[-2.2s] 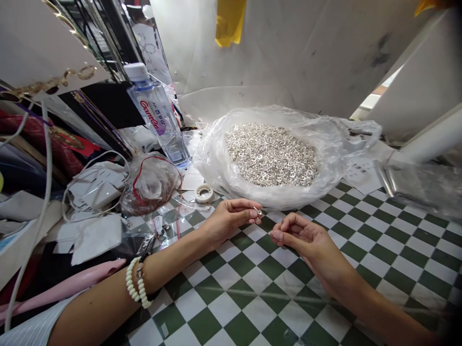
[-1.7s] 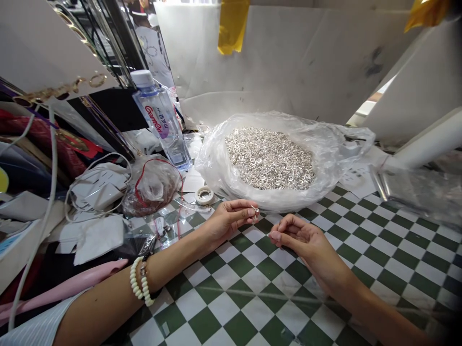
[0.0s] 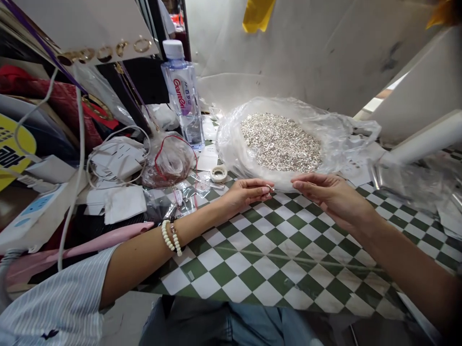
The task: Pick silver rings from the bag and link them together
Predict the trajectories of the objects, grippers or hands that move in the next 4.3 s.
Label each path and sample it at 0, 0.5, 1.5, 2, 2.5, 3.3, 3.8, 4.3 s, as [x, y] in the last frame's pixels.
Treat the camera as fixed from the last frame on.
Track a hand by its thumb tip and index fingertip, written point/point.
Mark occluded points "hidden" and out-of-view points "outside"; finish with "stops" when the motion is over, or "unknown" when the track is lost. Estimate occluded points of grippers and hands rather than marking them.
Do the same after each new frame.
small silver ring: [273, 190] [271, 189] [285, 211] [269, 225] stops
small silver ring: [292, 183] [284, 195] [290, 194] [289, 237] [277, 240] stops
bunch of small clear plastic bags: [175, 200] [175, 200] [175, 200] [175, 200] [175, 200] [175, 200] [184, 193] [146, 126]
left hand: [273, 189]/[273, 185] [271, 189]/[272, 184] [281, 210]/[293, 213] [270, 221]/[277, 225] [266, 225]/[273, 229] [232, 190]/[224, 195] [196, 196]/[197, 201] [139, 156]/[158, 139]
right hand: [293, 182]/[293, 180] [285, 194]/[286, 193] [292, 197]/[301, 197] [287, 235]/[288, 237] [280, 230]/[283, 231] [278, 216]/[284, 215] [276, 218]/[285, 215] [320, 145]/[319, 144]

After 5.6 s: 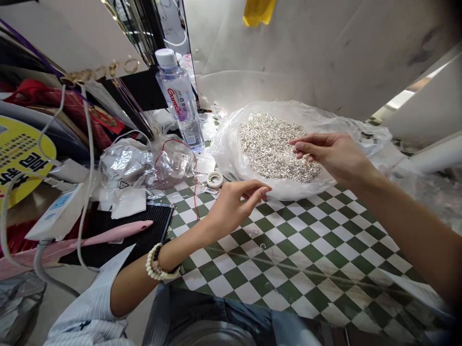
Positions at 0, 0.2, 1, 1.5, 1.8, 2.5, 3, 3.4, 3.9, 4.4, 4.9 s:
small silver clasp piece: hidden hidden [276, 148] [279, 168] [268, 185] [266, 196] hidden hidden hidden hidden hidden
left hand: [268, 188]/[272, 190] [267, 186]/[274, 186] [260, 184]/[269, 188] [258, 181]/[266, 178] [266, 185]/[271, 182] [271, 191]/[268, 196] [251, 225]/[257, 230] [250, 224]/[252, 231] [254, 223]/[254, 230] [255, 225]/[253, 231] [257, 226]/[253, 230]
right hand: [293, 146]/[290, 146] [288, 159]/[288, 156] [275, 150]/[277, 152] [282, 166]/[286, 162] [273, 186]/[270, 180] [267, 198]/[267, 191] [274, 218]/[271, 219] [272, 234]/[274, 231] [271, 232]/[276, 233] [267, 243]/[266, 237] [263, 249]/[265, 250]

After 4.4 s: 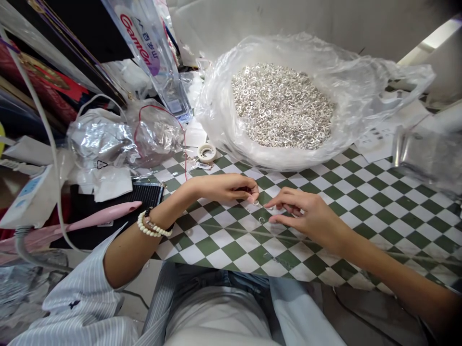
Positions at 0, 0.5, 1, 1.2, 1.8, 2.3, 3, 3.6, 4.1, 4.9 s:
small silver ring: [261, 220] [259, 223] [257, 221] [265, 208] stops
left hand: [254, 199]/[252, 205] [256, 199]/[252, 204] [256, 199]/[250, 203] [256, 200]/[248, 203] [257, 199]/[248, 202] [255, 205]/[255, 206] [252, 209]/[254, 214] [264, 203]/[264, 203] [264, 199]/[264, 201] [261, 165]/[267, 173]
right hand: [267, 216]/[266, 210] [263, 222]/[265, 223] [261, 222]/[262, 223] [263, 208]/[270, 211] [267, 216]/[275, 216] [299, 200]/[299, 194] [309, 105]/[310, 101] [282, 109]/[288, 112] [277, 114]/[284, 116] [297, 113]/[294, 109]

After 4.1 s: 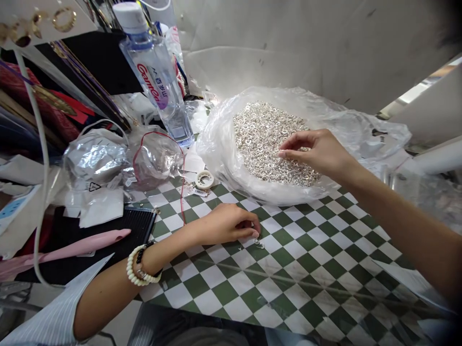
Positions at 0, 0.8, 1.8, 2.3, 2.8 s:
left hand: [258, 233]/[258, 235] [256, 199]/[262, 207] [241, 186]/[251, 171] stops
right hand: [273, 153]/[280, 153] [292, 153]/[289, 149] [260, 165]/[260, 171] [260, 166]/[258, 172] [256, 167]/[259, 170]

